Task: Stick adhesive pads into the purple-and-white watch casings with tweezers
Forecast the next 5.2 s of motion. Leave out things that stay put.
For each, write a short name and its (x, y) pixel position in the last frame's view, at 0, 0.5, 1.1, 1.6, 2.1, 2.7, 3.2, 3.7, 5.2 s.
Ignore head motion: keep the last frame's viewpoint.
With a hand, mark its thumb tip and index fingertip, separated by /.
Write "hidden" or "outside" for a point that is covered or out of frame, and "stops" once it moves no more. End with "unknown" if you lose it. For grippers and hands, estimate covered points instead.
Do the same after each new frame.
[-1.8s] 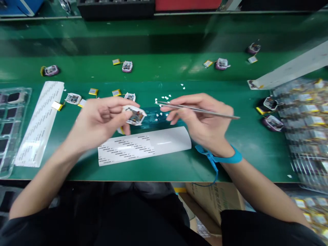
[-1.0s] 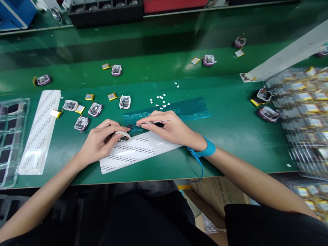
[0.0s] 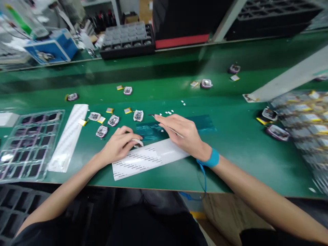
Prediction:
metal tweezers: (168, 127) (169, 138) (171, 155) (169, 160) (169, 160) (169, 156) (176, 153) (166, 152) (223, 181)
purple-and-white watch casing with battery: (137, 143) (134, 114) (137, 126) (141, 130) (142, 131) (142, 128) (142, 127) (100, 100) (82, 98)
left hand: (137, 143)/(143, 144) (134, 113)/(133, 118) (142, 124)/(133, 128) (146, 128)/(136, 134) (147, 129)/(136, 135) (148, 128)/(139, 131) (149, 126)/(140, 124) (102, 100)/(98, 97) (115, 118)/(111, 112)
right hand: (163, 127)/(153, 120) (118, 147)/(111, 135) (169, 147)/(152, 146) (160, 149)/(151, 146) (158, 150)/(151, 145) (160, 148)/(151, 143) (161, 146)/(152, 138) (159, 148)/(151, 143) (205, 176)/(236, 167)

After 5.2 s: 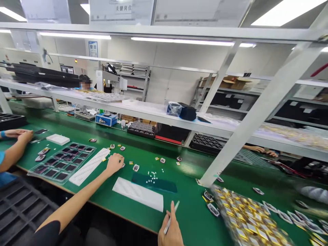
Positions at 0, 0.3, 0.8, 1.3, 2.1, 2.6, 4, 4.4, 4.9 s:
metal tweezers: (172, 217) (169, 207) (165, 192) (155, 187) (143, 179) (150, 173) (146, 183) (148, 176) (150, 168)
purple-and-white watch casing with battery: (122, 148) (122, 150) (135, 159) (141, 181) (137, 193) (137, 195) (135, 197) (135, 194) (137, 193)
left hand: (126, 162)/(124, 157) (126, 147)/(124, 145) (136, 146)/(135, 150) (143, 163)/(145, 163) (139, 170)/(144, 170) (144, 169)/(144, 170) (140, 174)/(142, 171) (142, 171)/(139, 170) (144, 168)/(141, 169)

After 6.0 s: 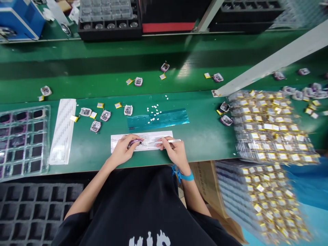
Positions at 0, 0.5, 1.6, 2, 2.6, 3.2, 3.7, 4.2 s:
metal tweezers: (167, 141) (173, 140) (159, 141) (160, 140) (143, 127) (146, 128) (149, 145) (149, 160)
purple-and-white watch casing with battery: (135, 143) (133, 142) (138, 149) (134, 147) (129, 135) (130, 134) (108, 124) (104, 132)
left hand: (137, 141)/(142, 140) (138, 139)/(139, 139) (142, 155)/(143, 142) (133, 146)/(137, 140) (128, 134)/(133, 133) (129, 133)/(133, 132) (114, 124)/(112, 124) (106, 134)/(107, 137)
right hand: (161, 138)/(158, 148) (170, 137)/(163, 140) (153, 139)/(147, 143) (152, 137)/(145, 142) (140, 126)/(135, 127) (142, 129)/(133, 129) (147, 136)/(137, 136) (147, 146)/(132, 155)

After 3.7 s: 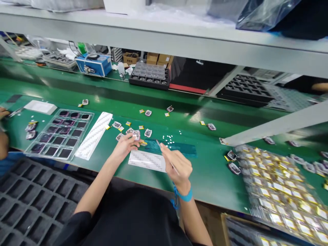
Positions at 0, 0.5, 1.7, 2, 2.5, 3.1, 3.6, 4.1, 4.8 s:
metal tweezers: (167, 158) (165, 169) (147, 176) (149, 179) (150, 174) (154, 169) (161, 168) (181, 166) (188, 164)
purple-and-white watch casing with battery: (136, 136) (124, 140) (121, 147) (126, 146) (128, 144) (133, 145) (135, 144) (139, 141) (122, 105)
purple-and-white watch casing with battery: (148, 113) (148, 113) (148, 113) (148, 113) (148, 113) (148, 113) (148, 113) (148, 113) (132, 108)
left hand: (141, 136)/(138, 137) (134, 142)/(132, 144) (132, 149)/(126, 156) (136, 150)/(129, 157) (137, 150)/(134, 148) (137, 150)/(135, 148) (142, 153)/(137, 149) (142, 145)/(137, 140) (137, 111)/(134, 108)
right hand: (165, 153)/(162, 147) (163, 160)/(157, 158) (143, 170)/(136, 167) (145, 172)/(137, 170) (146, 170)/(139, 163) (149, 166)/(142, 159) (155, 164)/(150, 156) (175, 162)/(170, 155) (184, 160)/(177, 153)

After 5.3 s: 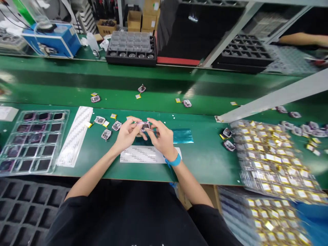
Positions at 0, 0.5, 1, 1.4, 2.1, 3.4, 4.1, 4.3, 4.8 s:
metal tweezers: (155, 131) (152, 137) (150, 141) hidden hidden (156, 131) (177, 160) (178, 160) (184, 156)
purple-and-white watch casing with battery: (145, 126) (140, 129) (139, 130) (143, 132) (142, 133) (143, 133) (153, 148) stops
left hand: (145, 125)/(142, 124) (144, 129)/(146, 126) (142, 132)/(144, 127) (146, 134)/(146, 131) (146, 134)/(144, 132) (145, 134)/(141, 134) (154, 148)/(155, 148) (154, 148)/(155, 148) (155, 146)/(157, 146)
right hand: (146, 128)/(145, 120) (146, 130)/(143, 129) (148, 133)/(141, 131) (149, 130)/(145, 129) (152, 130)/(144, 127) (145, 129)/(142, 133) (176, 154)/(168, 159) (175, 154)/(166, 158) (183, 152)/(173, 153)

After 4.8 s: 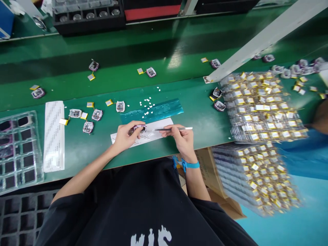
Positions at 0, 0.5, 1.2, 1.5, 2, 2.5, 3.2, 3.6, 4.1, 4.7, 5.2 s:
metal tweezers: (173, 129) (160, 124) (157, 126) (157, 126) (157, 128) (158, 129) (156, 131) (160, 132) (159, 123) (138, 123) (139, 123)
purple-and-white watch casing with battery: (138, 128) (140, 128) (141, 128) (140, 128) (140, 128) (140, 129) (138, 126) (140, 127) (123, 115) (123, 132) (125, 134)
left hand: (142, 127)/(145, 126) (143, 134)/(146, 123) (144, 134)/(147, 123) (144, 134)/(146, 123) (143, 134)/(146, 122) (140, 129)/(146, 122) (139, 127)/(144, 120) (141, 127)/(146, 121) (121, 111)/(126, 110) (121, 132)/(126, 130) (123, 133)/(127, 133)
right hand: (171, 125)/(162, 129) (153, 120)/(147, 126) (153, 121)/(146, 127) (153, 122)/(146, 126) (153, 123)/(146, 127) (152, 125)/(146, 127) (149, 130)/(141, 128) (153, 129)/(145, 128) (155, 123)/(149, 121) (135, 125)/(128, 124) (137, 122)/(126, 124)

